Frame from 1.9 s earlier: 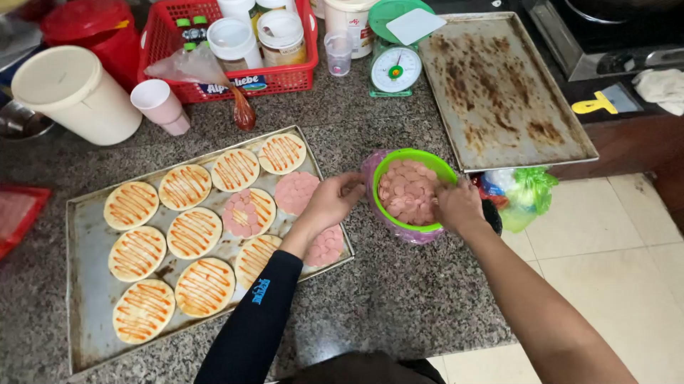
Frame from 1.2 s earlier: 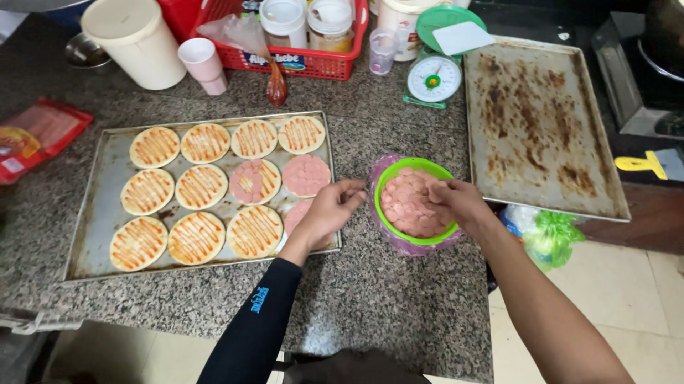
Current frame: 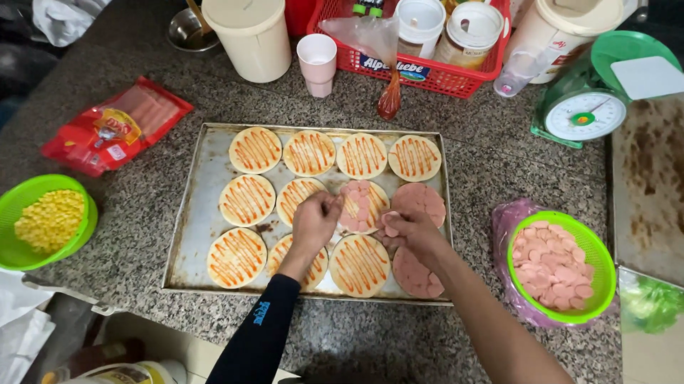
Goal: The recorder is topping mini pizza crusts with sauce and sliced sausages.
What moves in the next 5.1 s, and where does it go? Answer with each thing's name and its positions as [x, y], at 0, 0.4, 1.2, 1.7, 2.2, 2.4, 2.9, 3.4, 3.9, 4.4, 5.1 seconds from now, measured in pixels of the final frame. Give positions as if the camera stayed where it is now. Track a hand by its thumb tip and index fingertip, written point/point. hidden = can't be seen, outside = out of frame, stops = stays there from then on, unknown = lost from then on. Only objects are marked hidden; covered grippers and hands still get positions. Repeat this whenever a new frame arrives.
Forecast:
handful of pink sausage slices: [389, 224] [389, 215] [384, 214] [385, 215] [389, 211] [388, 211] [381, 216] [385, 211] [381, 211] stops
left hand: [342, 199]/[334, 209] [359, 201]/[358, 199] [355, 192]/[347, 194] [374, 205]/[373, 204] [345, 201]/[346, 197] [357, 207]/[352, 208] [368, 205]/[370, 198] [341, 188]/[336, 193] [349, 188]/[343, 186] [344, 194]/[342, 198] [349, 194]/[343, 201]
right hand: [388, 215]/[382, 215] [390, 210]/[384, 208] [386, 209]/[381, 208] [388, 203]/[380, 205] [394, 199]/[385, 200] [392, 201]/[384, 202] [383, 202]/[376, 205] [388, 197]/[382, 200] [382, 205]/[376, 203] [377, 205]/[370, 202] [383, 199]/[375, 201]

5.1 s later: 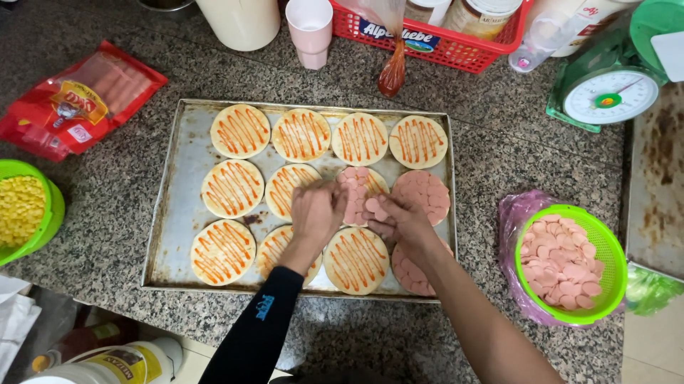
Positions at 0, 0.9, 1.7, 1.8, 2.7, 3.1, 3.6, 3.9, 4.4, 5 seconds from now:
handful of pink sausage slices: [376, 209] [410, 191] [403, 193] [404, 195] [412, 194] [412, 194] [406, 194] [408, 197] [417, 198] [407, 198]
left hand: [344, 192]/[337, 199] [373, 176]/[371, 179] [393, 193]/[394, 183] [396, 192]/[401, 180] [383, 179]/[383, 185] [385, 178]/[381, 178] [401, 185]/[397, 191] [381, 186]/[379, 191] [390, 186]/[384, 188] [399, 188]/[388, 197]
right hand: [383, 198]/[373, 198] [412, 188]/[405, 187] [410, 185]/[402, 184] [409, 186]/[399, 183] [420, 190]/[413, 190] [419, 191]/[411, 189] [413, 193]/[406, 188] [411, 192]/[405, 189] [421, 193]/[411, 191] [416, 198]/[406, 189]

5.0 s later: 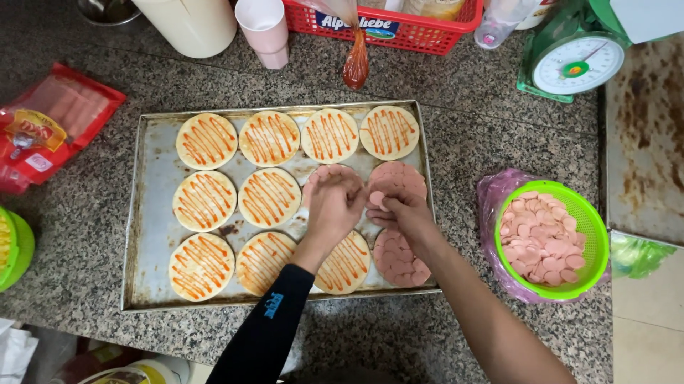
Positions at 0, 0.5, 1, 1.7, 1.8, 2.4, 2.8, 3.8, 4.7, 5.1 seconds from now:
handful of pink sausage slices: hidden hidden hidden hidden hidden hidden hidden hidden [536, 261] [418, 259]
left hand: [365, 191]/[356, 202] [344, 199]/[347, 201] [350, 202]/[342, 198] [337, 196]/[335, 196] [346, 210]/[344, 214] [344, 211]/[338, 204] [364, 222]/[359, 220] [548, 310]/[553, 302] [557, 303]/[563, 283] [424, 284]/[429, 273]
right hand: [386, 198]/[376, 190] [386, 197]/[379, 192] [382, 197]/[375, 197] [382, 195]/[372, 196] [382, 196]/[372, 197] [383, 201]/[372, 201] [424, 209]/[413, 205] [571, 263]/[589, 249] [557, 255]/[529, 244] [424, 254]/[411, 236]

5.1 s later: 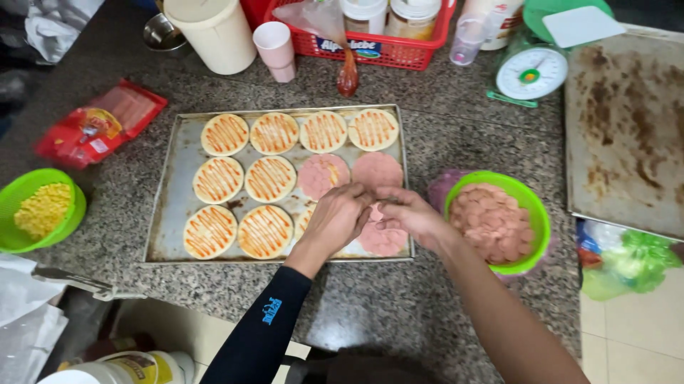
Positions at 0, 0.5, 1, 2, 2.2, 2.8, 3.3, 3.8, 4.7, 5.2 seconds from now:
handful of pink sausage slices: [377, 212] [350, 184] [352, 177] [348, 178] [351, 177] [350, 169] [353, 168] [351, 167] hidden hidden
left hand: [367, 211]/[371, 203] [302, 162]/[298, 160] [325, 154]/[320, 155] [315, 155]/[313, 157] [327, 159]/[326, 159] [328, 152]/[323, 148] [325, 158]/[328, 161] [321, 165]/[318, 165] [291, 181]/[291, 181] [314, 200]/[313, 203]
right hand: [381, 206]/[373, 194] [352, 177]/[346, 176] [353, 172]/[351, 169] [348, 171]/[346, 171] [350, 171]/[350, 173] [355, 163]/[350, 163] [360, 162]/[354, 164] [354, 166]/[351, 165] [325, 186]/[324, 184] [350, 182]/[347, 186]

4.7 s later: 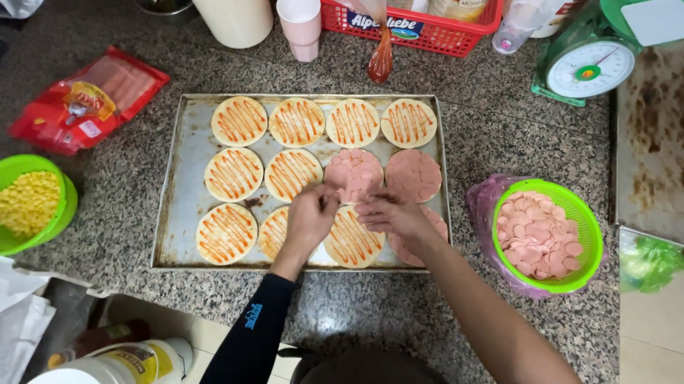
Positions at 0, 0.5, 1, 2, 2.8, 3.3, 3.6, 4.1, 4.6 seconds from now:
handful of pink sausage slices: hidden hidden hidden hidden hidden [576, 253] [585, 253] [507, 269] [429, 253]
round pink sausage slice: [332, 195] hidden hidden [361, 215] stops
left hand: [336, 195]/[334, 194] [359, 215]/[356, 218] [355, 210]/[350, 202] [498, 269]/[488, 270] [521, 286]/[513, 278] [531, 289]/[522, 280] [533, 291]/[526, 280] [520, 295]/[518, 280] [428, 272]/[424, 253]
right hand: [372, 200]/[368, 195] [401, 196]/[393, 199] [402, 199]/[392, 201] [555, 285]/[554, 255] [560, 264]/[564, 245] [582, 255]/[571, 245] [599, 244]/[582, 235] [492, 240]/[485, 236] [420, 225]/[410, 223]

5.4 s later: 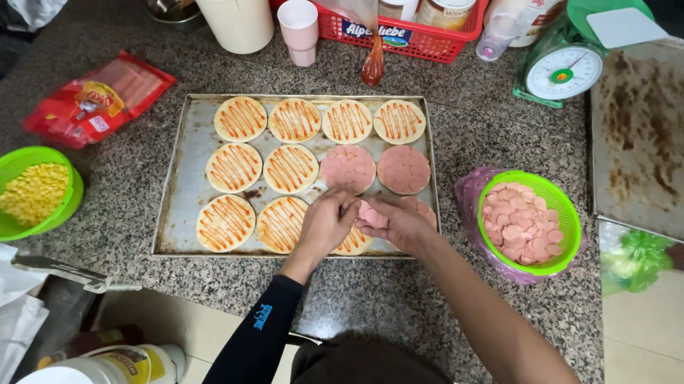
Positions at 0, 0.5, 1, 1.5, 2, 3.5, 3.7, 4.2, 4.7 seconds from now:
handful of pink sausage slices: [371, 215] [379, 221] [385, 213] [385, 215] [376, 220] [375, 221] [374, 226] [378, 223] [379, 226]
left hand: [357, 204]/[349, 208] [345, 210]/[335, 214] [349, 210]/[347, 212] [350, 205]/[341, 208] [364, 213]/[360, 206] [353, 211]/[351, 207] [360, 220]/[366, 210] [334, 216]/[329, 220] [346, 230]/[339, 233]
right hand: [374, 200]/[364, 201] [376, 206]/[372, 208] [385, 206]/[379, 203] [382, 205]/[379, 207] [380, 207]/[373, 209] [378, 215]/[372, 212] [373, 220]/[369, 217] [377, 216]/[373, 213] [378, 217]/[376, 215]

